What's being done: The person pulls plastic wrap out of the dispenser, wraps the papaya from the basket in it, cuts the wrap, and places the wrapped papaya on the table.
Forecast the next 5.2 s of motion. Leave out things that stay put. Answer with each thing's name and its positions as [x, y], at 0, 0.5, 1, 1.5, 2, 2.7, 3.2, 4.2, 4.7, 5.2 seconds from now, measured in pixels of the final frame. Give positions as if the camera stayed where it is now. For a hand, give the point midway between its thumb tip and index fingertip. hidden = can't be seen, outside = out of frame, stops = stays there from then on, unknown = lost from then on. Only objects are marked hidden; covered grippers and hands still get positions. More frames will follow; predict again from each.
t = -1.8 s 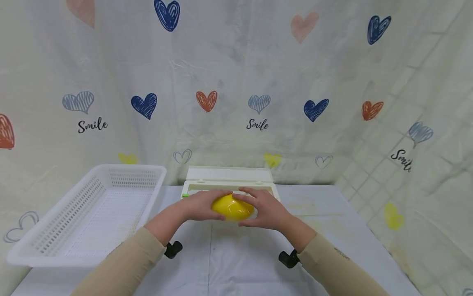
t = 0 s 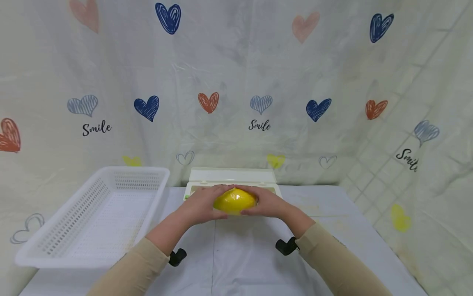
yellow papaya: [234, 201] [234, 200] [235, 200] [234, 198] [234, 193] [234, 185] [234, 176] [234, 164] [234, 192] [232, 206]
clear plastic wrap sheet: [234, 199] [234, 198] [235, 198] [234, 196] [234, 193] [234, 185] [234, 178] [234, 167] [234, 192] [232, 205]
left hand: [237, 202] [236, 201] [236, 200] [235, 197] [233, 194] [229, 186] [228, 177] [227, 165] [228, 192] [226, 203]
right hand: [243, 200] [244, 199] [248, 202] [248, 200] [248, 196] [249, 187] [249, 179] [249, 166] [249, 191] [250, 203]

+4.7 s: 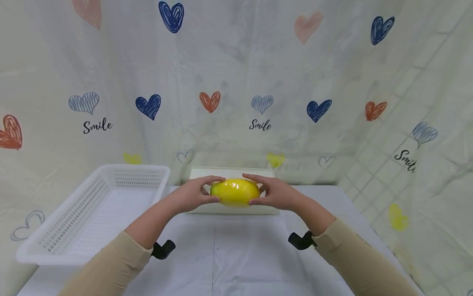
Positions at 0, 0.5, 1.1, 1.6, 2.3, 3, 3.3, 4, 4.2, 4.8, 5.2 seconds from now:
yellow papaya: [236, 192] [233, 205] [233, 204] [233, 200] [233, 194] [233, 188] [233, 184] [235, 169] [235, 167] [236, 160] [237, 159]
clear plastic wrap sheet: [236, 191] [233, 204] [233, 202] [233, 198] [233, 194] [233, 188] [233, 184] [235, 172] [235, 169] [236, 164] [237, 162]
left hand: [229, 191] [227, 202] [226, 200] [223, 189] [228, 195] [227, 188] [227, 184] [229, 169] [229, 165] [230, 159] [230, 156]
right hand: [250, 190] [251, 202] [246, 207] [246, 201] [247, 193] [249, 189] [250, 185] [252, 170] [252, 168] [253, 161] [255, 158]

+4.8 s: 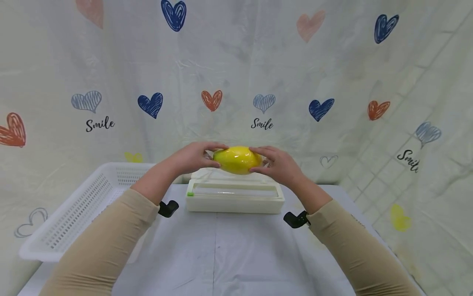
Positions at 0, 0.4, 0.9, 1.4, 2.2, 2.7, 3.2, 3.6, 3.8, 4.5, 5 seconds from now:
yellow papaya: [238, 160] [239, 158] [238, 174] [235, 212] [234, 223] [232, 223] [232, 225] stops
clear plastic wrap sheet: [238, 163] [238, 161] [239, 176] [235, 210] [235, 218] [232, 219] [232, 221] [228, 223] stops
left hand: [231, 158] [232, 155] [231, 172] [228, 212] [229, 222] [227, 223] [225, 219] [209, 199] [204, 194] [200, 193] [199, 192]
right hand: [255, 160] [257, 158] [256, 173] [251, 211] [249, 222] [249, 224] [248, 226] [242, 214] [235, 205] [207, 195] [199, 196]

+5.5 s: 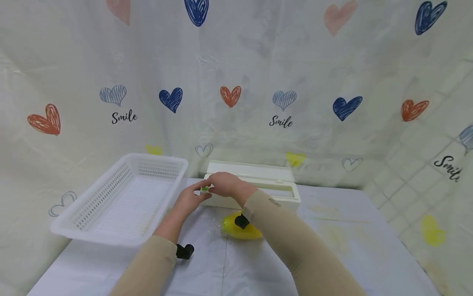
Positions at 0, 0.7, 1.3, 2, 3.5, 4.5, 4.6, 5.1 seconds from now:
green slide cutter: [205, 190] [205, 189] [207, 189] [227, 192] [297, 198] hidden hidden hidden
right hand: [211, 191] [209, 189] [213, 190] [231, 193] [302, 202] [288, 204] stops

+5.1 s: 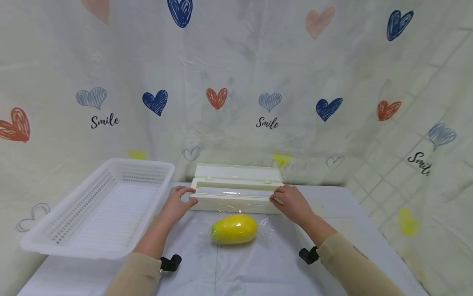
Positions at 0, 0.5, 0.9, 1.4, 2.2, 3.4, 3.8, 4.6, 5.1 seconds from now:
clear plastic wrap sheet: [236, 222] [236, 223] [236, 225] [238, 230] [238, 235] stops
left hand: [201, 197] [203, 205] [203, 208] [203, 215] [203, 239] [204, 239] [206, 231] [236, 222] [239, 230]
right hand: [278, 203] [280, 206] [282, 208] [287, 213] [292, 234] [283, 242] [287, 231] [259, 240] [257, 237]

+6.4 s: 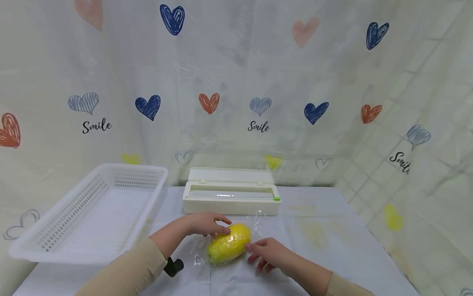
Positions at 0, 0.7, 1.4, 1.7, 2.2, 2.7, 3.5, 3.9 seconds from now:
clear plastic wrap sheet: [230, 243] [232, 251] [232, 255] [232, 256] [232, 256] [233, 253] [237, 247] [238, 247]
left hand: [237, 231] [231, 239] [227, 245] [226, 257] [223, 286] [227, 284] [236, 270] [239, 263]
right hand: [252, 251] [250, 236] [251, 235] [253, 241] [252, 286] [249, 292] [253, 274] [254, 262]

